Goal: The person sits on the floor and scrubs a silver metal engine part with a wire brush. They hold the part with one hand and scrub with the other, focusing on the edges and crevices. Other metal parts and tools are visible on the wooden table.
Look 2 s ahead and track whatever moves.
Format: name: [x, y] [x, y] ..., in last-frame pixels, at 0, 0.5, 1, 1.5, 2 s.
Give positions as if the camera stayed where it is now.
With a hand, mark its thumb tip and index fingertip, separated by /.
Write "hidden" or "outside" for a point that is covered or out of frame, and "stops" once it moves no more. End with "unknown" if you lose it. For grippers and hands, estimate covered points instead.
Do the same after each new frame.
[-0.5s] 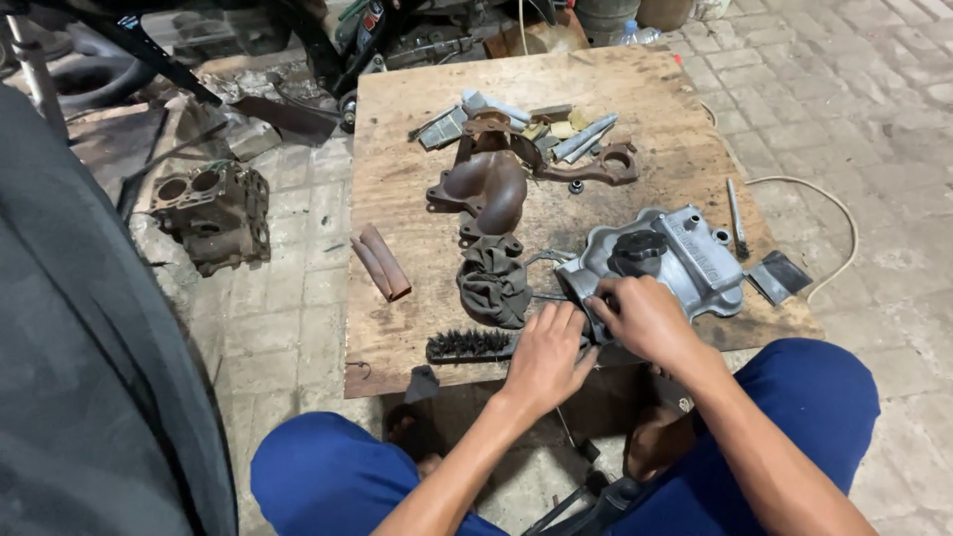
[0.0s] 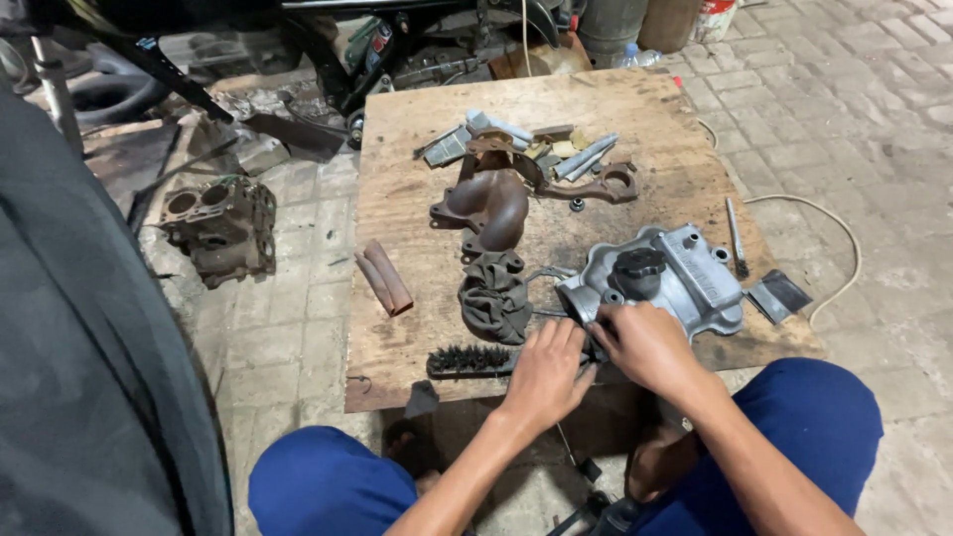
small dark piece of sandpaper: [600, 329] [599, 327] [598, 321] [593, 309] [596, 307]
right hand: [603, 331]/[604, 334] [605, 324]/[608, 327] [598, 320]/[604, 316] [590, 325]/[596, 303] [596, 318]/[592, 296]

